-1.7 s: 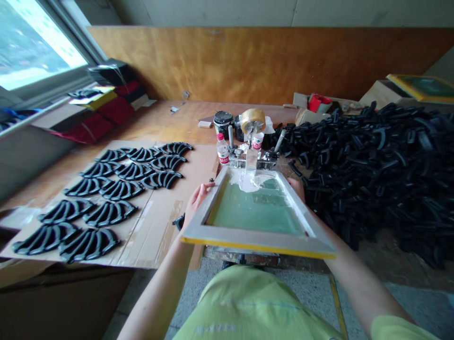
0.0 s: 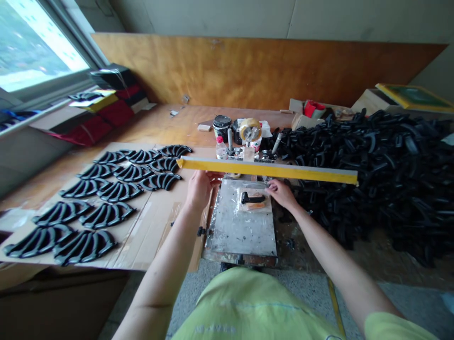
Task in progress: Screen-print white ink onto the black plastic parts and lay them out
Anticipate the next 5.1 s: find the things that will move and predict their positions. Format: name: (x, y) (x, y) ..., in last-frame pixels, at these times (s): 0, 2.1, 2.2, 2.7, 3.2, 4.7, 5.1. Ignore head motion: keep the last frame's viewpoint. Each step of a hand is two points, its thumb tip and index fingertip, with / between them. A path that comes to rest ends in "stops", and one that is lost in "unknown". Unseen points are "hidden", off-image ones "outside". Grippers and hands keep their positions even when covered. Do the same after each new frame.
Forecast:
yellow-edged screen printing frame: (264, 170) (234, 172) (234, 172) (258, 170) (252, 210) (259, 191) (257, 171)
curved black plastic part: hidden hidden hidden (257, 195) hidden hidden (231, 209)
left hand: (205, 163)/(215, 164) (185, 204)/(188, 210) (184, 204)/(187, 210) (200, 169)/(204, 175) (207, 189)/(215, 193) (201, 176)/(212, 176) (234, 211)/(240, 216)
right hand: (270, 187)/(270, 182) (345, 212)/(339, 208) (346, 213)/(339, 209) (262, 199)/(256, 198) (277, 190)/(273, 190) (284, 164)/(282, 162) (242, 216)/(241, 214)

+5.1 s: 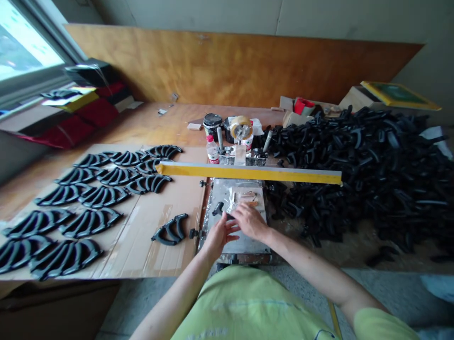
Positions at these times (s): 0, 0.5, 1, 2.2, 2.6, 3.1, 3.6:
yellow-edged screen printing frame: (247, 172) (247, 172) (247, 172) (242, 213) (240, 218) (239, 219) (243, 216)
small wooden squeegee: (240, 156) (240, 156) (240, 156) (240, 156) (239, 177) (239, 196) (243, 158)
curved black plastic part: (221, 211) (155, 249) (159, 242) (149, 247) stops
left hand: (226, 211)/(233, 216) (159, 246)/(166, 256) (165, 232)/(166, 240) (196, 197)/(205, 199) (211, 216)/(208, 208) (210, 216)/(209, 209) (192, 197)/(205, 197)
right hand: (235, 216)/(234, 215) (282, 194)/(276, 193) (276, 201)/(273, 201) (275, 180)/(270, 175) (239, 181)/(237, 178) (246, 198)/(239, 200) (254, 161)/(253, 151)

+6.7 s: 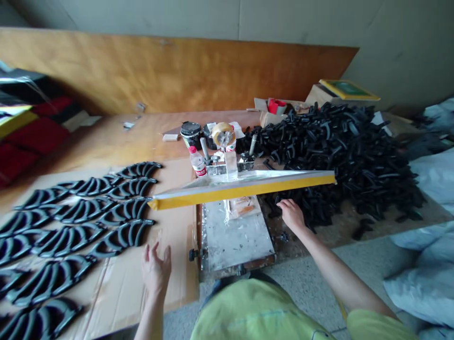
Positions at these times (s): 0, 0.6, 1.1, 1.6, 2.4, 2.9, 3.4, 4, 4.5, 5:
yellow-edged screen printing frame: (241, 187) (241, 187) (241, 187) (244, 216) (238, 225) (241, 226) (252, 183) (249, 185) (249, 185) (244, 225)
small wooden squeegee: (231, 162) (231, 162) (231, 162) (231, 162) (238, 209) (235, 201) (233, 168) stops
curved black plastic part: hidden (281, 194) (239, 204) hidden hidden hidden (241, 204) (220, 222) (183, 254) (183, 254)
right hand: (283, 208)/(276, 205) (278, 200)/(273, 192) (245, 207)/(239, 201) (266, 185)/(261, 183) (244, 207)/(238, 211) (236, 201)/(230, 197) (254, 193)/(253, 186) (284, 205)/(280, 203) (248, 207)/(243, 204) (263, 181)/(259, 174)

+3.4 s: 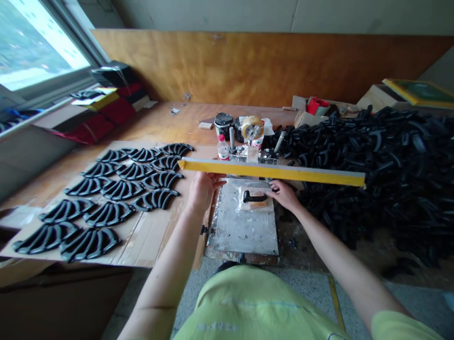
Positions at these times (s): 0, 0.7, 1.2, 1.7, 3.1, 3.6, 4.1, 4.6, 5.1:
yellow-edged screen printing frame: (268, 172) (264, 172) (264, 172) (253, 215) hidden (260, 174) (260, 174) (260, 174) (265, 171)
curved black plastic part: (255, 197) (232, 206) (195, 219) (195, 219) (195, 219) (195, 219) (195, 219) (195, 219) hidden
curved black plastic part: hidden hidden (257, 197) hidden hidden (229, 211) (185, 226) (190, 230) (187, 228)
right hand: (271, 190)/(271, 184) (300, 211)/(296, 208) (262, 202)/(257, 198) (282, 180)/(280, 173) (280, 165)/(279, 160) (248, 216)/(244, 214) unknown

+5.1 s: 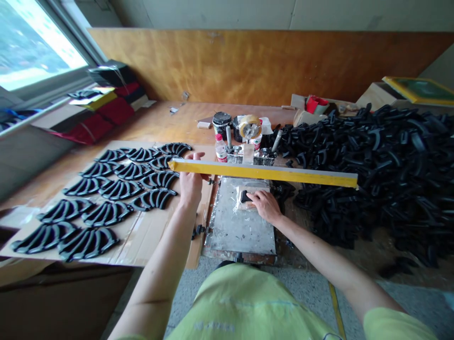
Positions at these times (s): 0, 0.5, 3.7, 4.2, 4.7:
yellow-edged screen printing frame: (260, 171) (250, 211) (260, 176) (246, 215) (245, 216)
small wooden squeegee: (248, 155) (248, 155) (248, 155) (247, 169) (249, 193)
curved black plastic part: (249, 197) hidden (174, 235) stops
left hand: (200, 157)/(205, 162) (209, 189)/(214, 192) (202, 166)/(213, 166) (217, 210)/(214, 201) (218, 211)/(216, 204)
right hand: (253, 203)/(248, 196) (285, 180)/(279, 173) (254, 202)/(248, 198) (253, 174)/(251, 163) (252, 198)/(250, 200)

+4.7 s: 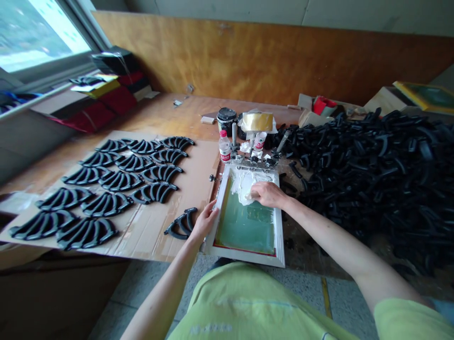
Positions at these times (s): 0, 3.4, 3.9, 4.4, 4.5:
yellow-edged screen printing frame: (247, 215) (258, 175) stops
small wooden squeegee: (253, 194) (253, 155) stops
clear bottle with red cap: (225, 146) (223, 150) (202, 141) (224, 211) (227, 224)
left hand: (219, 209)/(217, 201) (229, 151)/(225, 147) (215, 145)/(208, 138) unknown

